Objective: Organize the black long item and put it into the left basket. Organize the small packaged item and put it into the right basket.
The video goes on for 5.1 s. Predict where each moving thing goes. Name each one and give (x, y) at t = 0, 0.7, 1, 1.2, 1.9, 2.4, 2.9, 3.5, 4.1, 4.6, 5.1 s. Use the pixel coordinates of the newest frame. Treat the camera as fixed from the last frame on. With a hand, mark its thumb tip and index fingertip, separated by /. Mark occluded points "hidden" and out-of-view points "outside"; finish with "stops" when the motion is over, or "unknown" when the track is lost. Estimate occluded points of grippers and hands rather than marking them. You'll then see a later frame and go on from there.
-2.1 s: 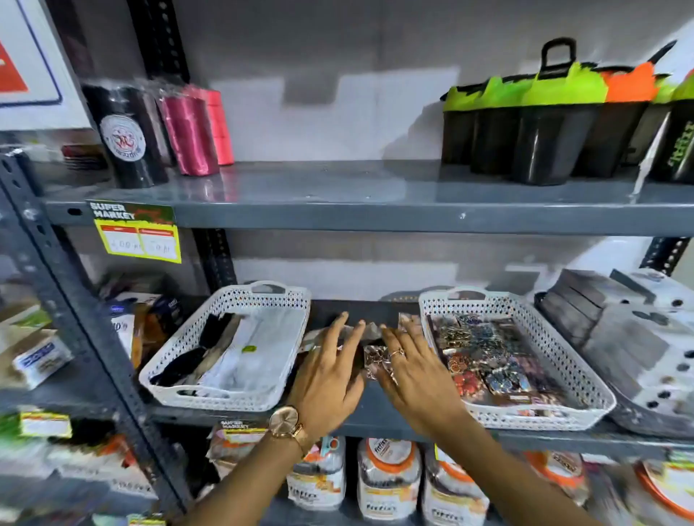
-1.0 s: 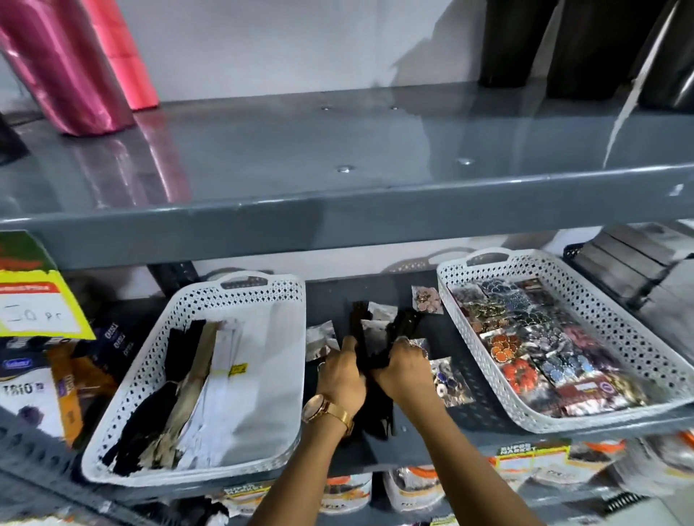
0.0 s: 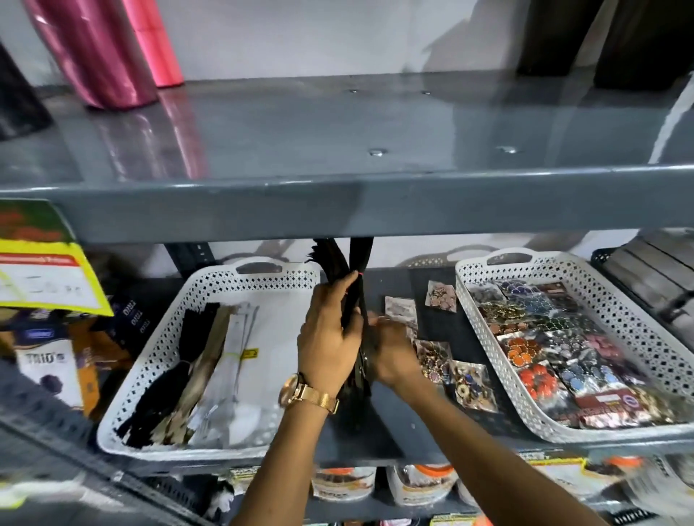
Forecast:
dark brown zipper bundle: (338, 314) (355, 332) (381, 335) (349, 353) (334, 356) stops
black zipper bundle: (356, 314) (369, 333) (396, 336) (382, 348) (362, 350) (369, 351) stops
packet of pink buttons: (441, 296) (441, 296) (439, 303) (441, 302) (444, 301) (453, 305) (457, 327) (444, 320) stops
packet of white and gold buttons: (474, 386) (474, 386) (474, 386) (474, 386) (473, 367) (487, 364) (499, 357) (488, 368) (455, 386) (576, 329) (615, 386)
packet of gold buttons: (434, 361) hidden hidden hidden (458, 381) (442, 361) (441, 369) (441, 378) (432, 349) (522, 319) (584, 379)
left hand: (356, 309)/(354, 270) (366, 336)/(370, 300) (392, 341)/(391, 312) (372, 355)/(362, 331) (389, 370)/(372, 339) (454, 320)/(451, 297) (463, 332)/(455, 330) (414, 380)/(405, 353) (411, 358)/(408, 357) (523, 350)/(507, 327) (550, 394)/(560, 371)
right hand: (358, 350)/(355, 321) (407, 325)/(410, 304) (421, 333)/(426, 309) (419, 329)/(427, 310) (457, 403)/(463, 370) (440, 398)/(451, 369) (452, 379)/(460, 355) (462, 397)/(449, 362) (446, 392)/(448, 358) (555, 341)/(554, 325) (610, 380)/(628, 381)

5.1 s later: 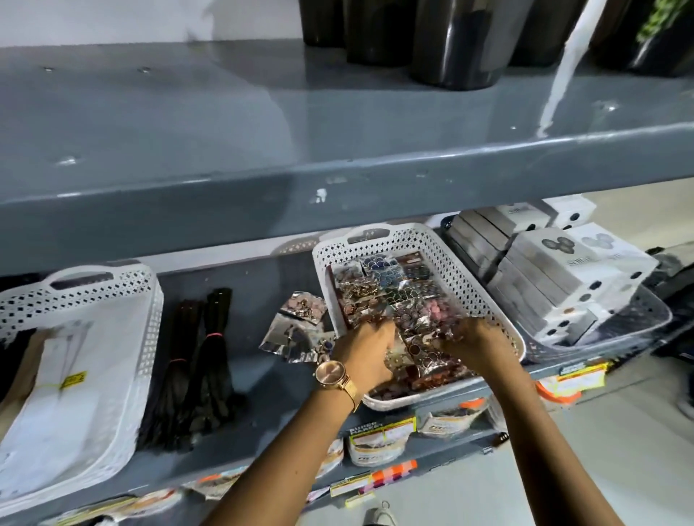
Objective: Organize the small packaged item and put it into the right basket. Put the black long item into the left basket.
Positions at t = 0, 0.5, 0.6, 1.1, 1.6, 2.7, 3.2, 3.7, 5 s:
packet of pink buttons: (305, 307) (305, 307) (305, 307) (305, 307) (305, 307) (298, 307) (294, 279) (408, 273) (395, 288)
packet of gold buttons: (395, 352) (381, 363) stops
packet of light blue buttons: (282, 334) (287, 336) (281, 331) (243, 304) (369, 297) (375, 326) stops
packet of dark blue buttons: (317, 346) (299, 348) (297, 347) (289, 346) (403, 290) (412, 312) stops
clear packet of brownish buttons: hidden hidden hidden hidden (288, 343) (294, 345) (255, 304) (366, 283) (349, 300)
left hand: (384, 366)/(392, 344) (279, 321)/(275, 309) (281, 332)/(271, 311) (249, 310)/(248, 307) (369, 297)/(378, 287) (305, 348)/(269, 320) (267, 299)/(259, 301) (355, 280)/(364, 281) (202, 339)/(196, 325)
right hand: (434, 344)/(453, 341) (317, 342)/(312, 335) (312, 341)/(321, 331) (280, 326)/(290, 321) (411, 280)/(408, 273) (305, 298)/(300, 284) (291, 287)/(293, 282) (401, 271)/(403, 265) (212, 333)/(213, 332)

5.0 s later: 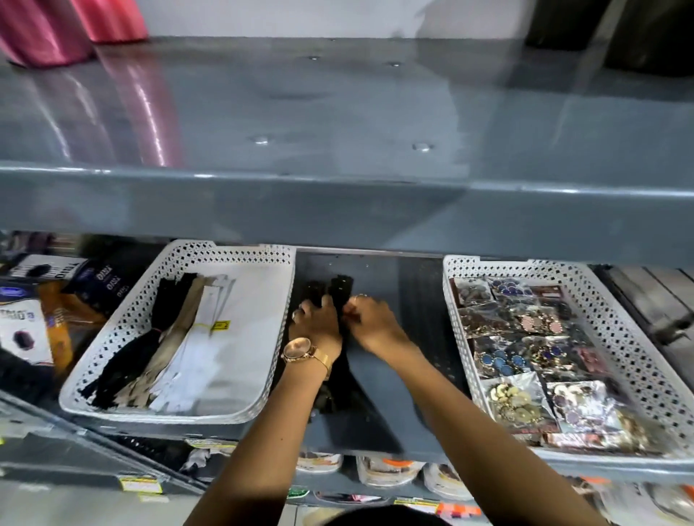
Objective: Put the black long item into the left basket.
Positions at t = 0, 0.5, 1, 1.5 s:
dark brown zipper bundle: (311, 342) (331, 337) (236, 302) (230, 337)
black zipper bundle: (340, 336) (348, 341) (268, 295) (250, 335)
left hand: (329, 321)/(324, 306) (330, 334)/(339, 316) (236, 286)/(250, 260) (234, 335)/(236, 327)
right hand: (343, 318)/(342, 317) (348, 326)/(359, 330) (275, 261)/(282, 262) (246, 332)/(249, 323)

